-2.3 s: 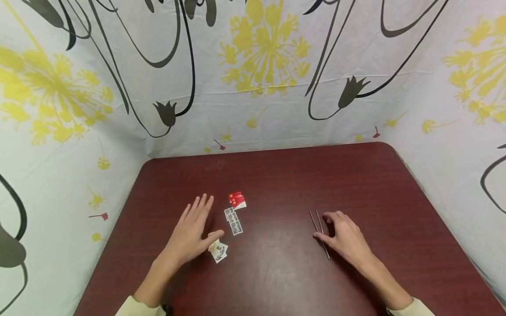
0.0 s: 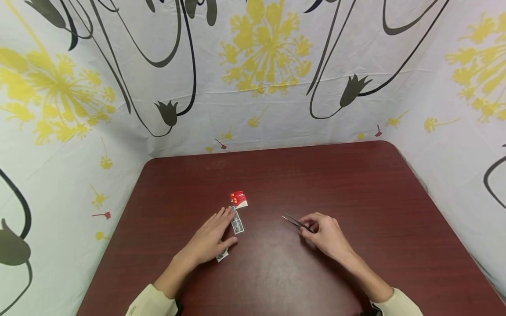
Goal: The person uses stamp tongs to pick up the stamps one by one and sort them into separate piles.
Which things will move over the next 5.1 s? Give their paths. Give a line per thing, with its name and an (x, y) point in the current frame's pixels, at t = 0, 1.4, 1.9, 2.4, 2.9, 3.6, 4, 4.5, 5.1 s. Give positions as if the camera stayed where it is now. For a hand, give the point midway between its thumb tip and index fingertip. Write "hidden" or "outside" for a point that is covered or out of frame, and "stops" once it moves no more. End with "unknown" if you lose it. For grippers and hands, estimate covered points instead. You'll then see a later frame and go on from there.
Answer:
metal stamp tongs: (299, 224) (265, 229) (260, 230) (259, 228) (258, 228) (258, 228) (259, 231) stops
right hand: (306, 227) (273, 230) (267, 228) (266, 227) (266, 227) (264, 228) stops

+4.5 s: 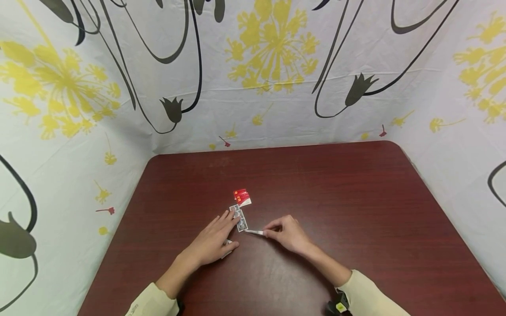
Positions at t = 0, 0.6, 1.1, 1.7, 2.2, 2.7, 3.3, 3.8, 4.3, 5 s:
metal stamp tongs: (261, 233) (262, 231) (263, 228) (263, 227) (263, 225) stops
right hand: (268, 232) (269, 230) (269, 228) (269, 226) (268, 224) stops

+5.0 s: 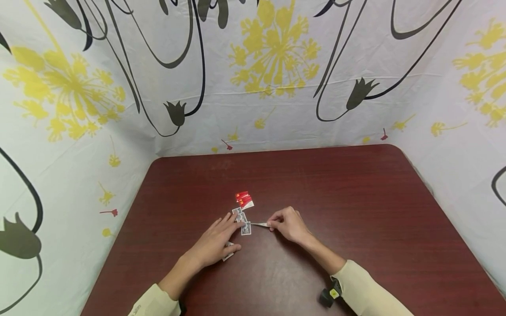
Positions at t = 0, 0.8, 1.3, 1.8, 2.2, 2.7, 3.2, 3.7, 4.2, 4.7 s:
metal stamp tongs: (266, 225) (270, 224) (286, 218) (307, 209) (315, 203) (322, 196) (323, 193) (325, 191) stops
gray postage stamp with white border: (246, 228) (250, 228) (266, 222) (286, 209) (295, 204) (302, 197) (304, 194) (306, 194) stops
right hand: (272, 224) (276, 223) (294, 218) (314, 208) (323, 203) (330, 196) (332, 193) (332, 190) stops

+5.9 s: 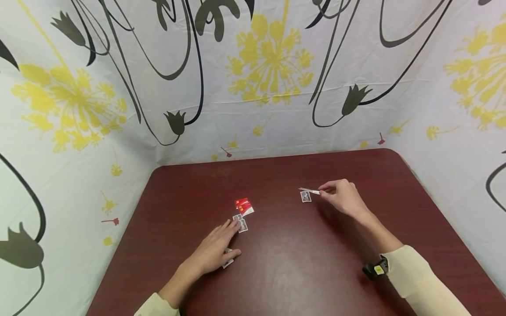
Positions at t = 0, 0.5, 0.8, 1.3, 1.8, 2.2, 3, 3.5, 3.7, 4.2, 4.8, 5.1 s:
metal stamp tongs: (315, 191) (297, 199) (288, 203) (275, 213) (269, 219) (266, 222) (262, 228) (262, 229) (262, 229) (263, 227) (263, 225) (262, 222)
left hand: (245, 238) (243, 230) (241, 227) (243, 228) (243, 229) (243, 231) stops
right hand: (325, 192) (307, 199) (299, 204) (286, 213) (280, 220) (275, 222) (270, 227) (270, 228) (270, 227) (271, 225) stops

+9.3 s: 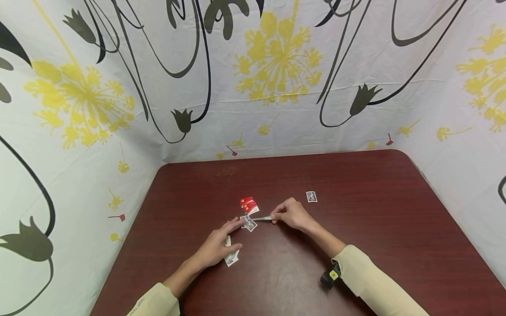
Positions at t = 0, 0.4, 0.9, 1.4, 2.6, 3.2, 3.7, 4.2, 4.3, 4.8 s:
metal stamp tongs: (267, 219) (267, 219) (267, 219) (274, 216) (327, 205) (335, 204) stops
gray postage stamp with white border: (251, 225) (250, 225) (250, 226) (257, 221) (306, 202) (315, 200) stops
right hand: (276, 217) (275, 216) (275, 216) (283, 214) (335, 205) (344, 203) stops

